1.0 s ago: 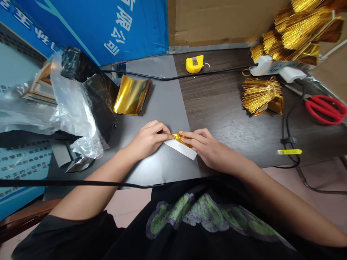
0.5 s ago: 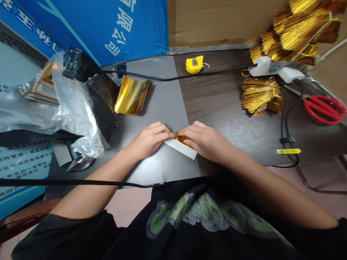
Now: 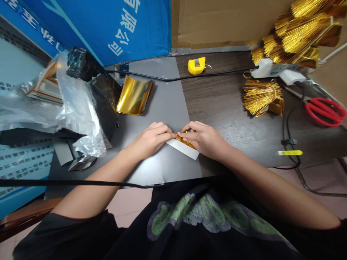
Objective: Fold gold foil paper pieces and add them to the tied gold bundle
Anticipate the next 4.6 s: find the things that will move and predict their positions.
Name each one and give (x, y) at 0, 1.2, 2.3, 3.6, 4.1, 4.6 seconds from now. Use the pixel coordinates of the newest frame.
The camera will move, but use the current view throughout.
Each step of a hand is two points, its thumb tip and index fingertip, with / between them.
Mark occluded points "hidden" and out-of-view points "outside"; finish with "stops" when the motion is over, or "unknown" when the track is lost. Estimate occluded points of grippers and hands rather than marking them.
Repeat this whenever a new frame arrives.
left hand: (172, 138)/(177, 137) (171, 136)/(173, 137) (176, 134)/(173, 133) (171, 128)/(171, 129) (175, 132)/(172, 128) (175, 132)/(173, 129)
right hand: (184, 136)/(176, 137) (184, 140)/(176, 136) (184, 142)/(178, 138) (183, 142)/(178, 137) (188, 141)/(177, 136) (190, 139)/(184, 129)

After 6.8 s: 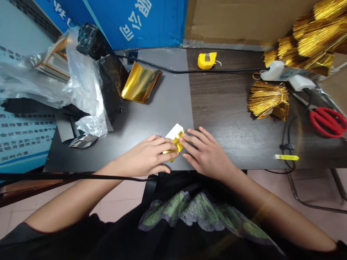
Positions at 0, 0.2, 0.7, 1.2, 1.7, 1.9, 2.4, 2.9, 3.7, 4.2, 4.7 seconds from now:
folded gold foil paper with white backing: (174, 140) (173, 147) (176, 145) (173, 146) stops
left hand: (172, 171)/(178, 157) (171, 172)/(178, 165) (171, 160)/(170, 159) (169, 155)/(162, 158) (165, 158)/(160, 159) (164, 154)/(159, 157) (163, 153)/(158, 159) (162, 152)/(158, 159) (162, 152)/(158, 159) (159, 152)/(154, 148) (167, 168)/(167, 155)
right hand: (184, 154)/(178, 142) (186, 161)/(176, 148) (184, 162)/(177, 152) (172, 161)/(175, 159) (173, 159)/(174, 160) (173, 157)/(175, 160) (174, 155)/(176, 161) (174, 155)/(176, 161) (174, 155)/(170, 156) (171, 165)/(168, 152) (172, 167)/(169, 153)

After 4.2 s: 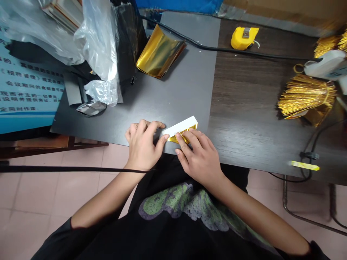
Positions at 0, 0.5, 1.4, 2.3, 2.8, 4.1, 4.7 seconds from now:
left hand: (167, 134)/(162, 128) (172, 151)/(174, 138) (173, 153)/(180, 148) (184, 147)/(181, 147) (186, 143)/(182, 144) (184, 142)/(176, 139) (177, 134)/(178, 127)
right hand: (178, 149)/(176, 135) (178, 151)/(177, 136) (187, 151)/(181, 141) (189, 146)/(182, 145) (188, 148)/(183, 146) (186, 148)/(185, 146) (190, 147)/(190, 147)

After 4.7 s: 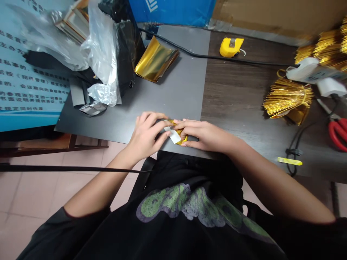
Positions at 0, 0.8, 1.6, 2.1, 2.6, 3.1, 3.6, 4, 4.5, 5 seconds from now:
folded gold foil paper with white backing: (175, 134) (183, 134) (190, 134) stops
left hand: (169, 132)/(171, 125) (178, 134)/(179, 134) (195, 131)/(193, 124) (194, 131)/(198, 123) (193, 130)/(198, 123) (193, 131)/(195, 124) (193, 131)/(193, 125) (193, 131)/(198, 123) stops
right hand: (181, 144)/(182, 144) (193, 148)/(190, 139) (202, 136)/(198, 124) (204, 135)/(199, 128) (204, 133)/(200, 129) (202, 133)/(197, 126) (203, 133)/(197, 125) (203, 134)/(197, 125) (204, 137)/(198, 126) (198, 144)/(196, 135)

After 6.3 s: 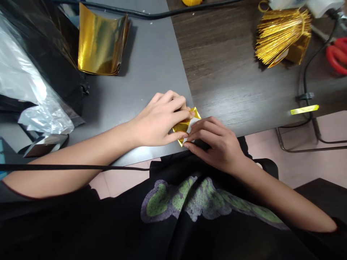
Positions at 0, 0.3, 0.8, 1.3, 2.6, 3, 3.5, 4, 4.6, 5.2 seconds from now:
folded gold foil paper with white backing: (188, 126) (187, 127) (188, 127) (190, 127) (190, 128) (190, 127) (192, 126) (191, 125) (189, 123) (197, 133)
left hand: (189, 135)/(188, 121) (188, 133)/(188, 121) (187, 135)/(189, 119) (187, 135)/(188, 119) (186, 134)/(188, 118) (187, 136)/(189, 117) (192, 133)/(198, 113) (184, 128)/(191, 119) (188, 151)/(187, 138) (185, 151)/(190, 151)
right hand: (186, 142)/(188, 144) (187, 144)/(184, 146) (187, 154)/(181, 145) (187, 157)/(184, 147) (187, 156)/(183, 147) (185, 156)/(180, 144) (190, 150)/(181, 141) (193, 158)/(180, 141) (202, 148)/(187, 135) (215, 142)/(208, 124)

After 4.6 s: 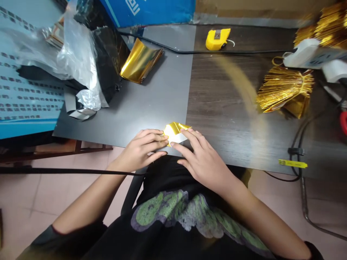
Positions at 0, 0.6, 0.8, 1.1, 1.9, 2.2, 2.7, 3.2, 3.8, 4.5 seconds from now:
folded gold foil paper with white backing: (175, 134) (176, 143) (176, 143) (176, 143) (176, 145) (176, 142) (176, 141) stops
left hand: (165, 154)/(168, 144) (164, 154)/(167, 155) (165, 153)/(167, 154) (165, 155)/(166, 154) (163, 150)/(162, 149) (163, 146)/(162, 147) (162, 143)/(160, 146) (163, 142)/(159, 147) (163, 142)/(158, 147) (166, 141)/(153, 150)
right hand: (179, 157)/(170, 142) (188, 155)/(183, 137) (189, 152)/(185, 142) (191, 153)/(186, 149) (189, 158)/(187, 151) (189, 152)/(187, 151) (189, 145)/(191, 147) (189, 142)/(190, 145) (191, 140)/(192, 145) (195, 141)/(193, 145)

